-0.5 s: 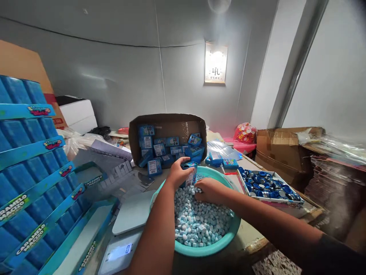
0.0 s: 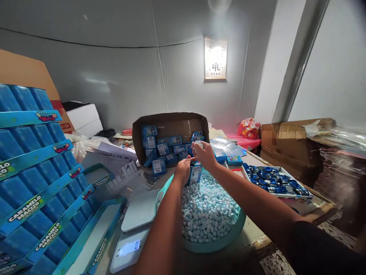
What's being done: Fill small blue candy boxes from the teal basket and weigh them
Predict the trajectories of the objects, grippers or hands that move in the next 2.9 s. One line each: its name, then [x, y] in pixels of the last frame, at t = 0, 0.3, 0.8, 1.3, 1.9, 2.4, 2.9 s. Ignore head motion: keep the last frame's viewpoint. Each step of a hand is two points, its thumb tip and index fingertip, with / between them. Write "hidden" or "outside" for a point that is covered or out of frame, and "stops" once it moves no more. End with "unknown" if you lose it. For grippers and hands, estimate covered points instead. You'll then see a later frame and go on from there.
handful of blue and white candies: [197, 147] [193, 151] [193, 155] [195, 155] [194, 158] [194, 159] hidden
left hand: [192, 153]/[198, 160] [192, 154]/[196, 163] [191, 155]/[192, 167] [192, 155]/[191, 168] [191, 156]/[192, 169] [192, 157]/[194, 168] [192, 159]/[190, 168]

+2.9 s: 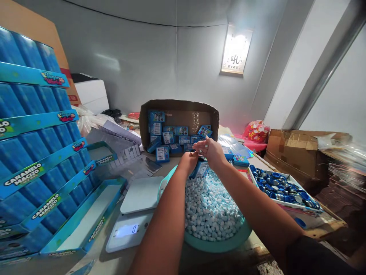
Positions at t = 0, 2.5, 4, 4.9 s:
small blue candy box: [200, 169] [176, 150] [143, 187] [170, 164]
left hand: [200, 152]/[198, 161] [182, 147]/[176, 142] [109, 178]/[108, 180] [166, 176]/[175, 163]
right hand: [206, 138]/[199, 144] [196, 152]/[201, 159] [192, 179]/[189, 177] [192, 163]/[188, 166]

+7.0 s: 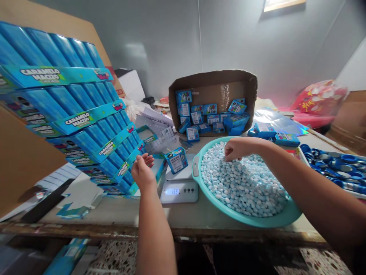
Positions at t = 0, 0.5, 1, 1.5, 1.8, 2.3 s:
small blue candy box: [177, 160] [177, 160] [156, 157] [154, 161] [155, 161] [155, 154]
left hand: [138, 156]/[148, 155] [147, 152]/[153, 152] [160, 155]/[148, 152] [161, 152]/[151, 154] [160, 158]/[151, 153] [163, 161]/[152, 156]
right hand: [228, 161]/[229, 161] [225, 154]/[224, 153] [223, 153]/[220, 151] [221, 154]/[218, 151] stops

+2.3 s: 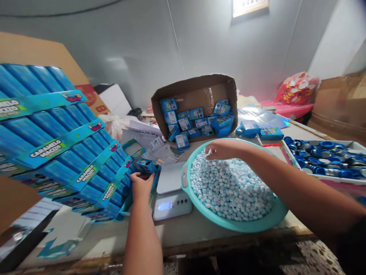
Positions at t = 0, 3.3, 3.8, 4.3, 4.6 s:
small blue candy box: hidden hidden [222, 121] [227, 166] [188, 154]

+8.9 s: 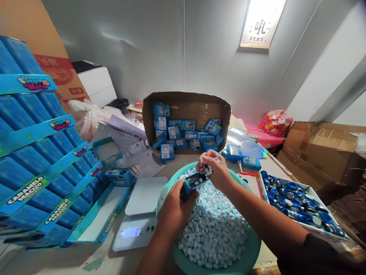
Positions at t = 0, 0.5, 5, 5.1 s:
right hand: [202, 157]/[208, 163] [201, 160]/[209, 166] [202, 191]/[198, 186] [203, 193]/[199, 188]

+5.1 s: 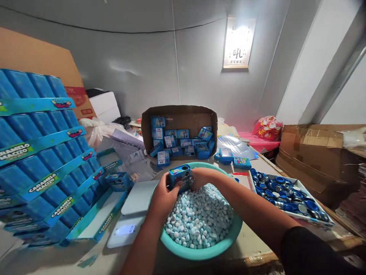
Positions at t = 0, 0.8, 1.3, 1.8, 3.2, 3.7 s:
handful of blue and white candies: hidden hidden [195, 151] [191, 153] [188, 160] [187, 160]
left hand: [180, 179]/[175, 172] [181, 181]/[176, 172] [182, 182]/[178, 173] [182, 183]/[178, 173] [183, 183]/[180, 176] [183, 184]/[182, 179]
right hand: [194, 189]/[190, 185] [191, 167]/[191, 170] [194, 142]/[197, 148] [188, 142]/[192, 149] [183, 148]/[188, 155] [181, 148]/[187, 157]

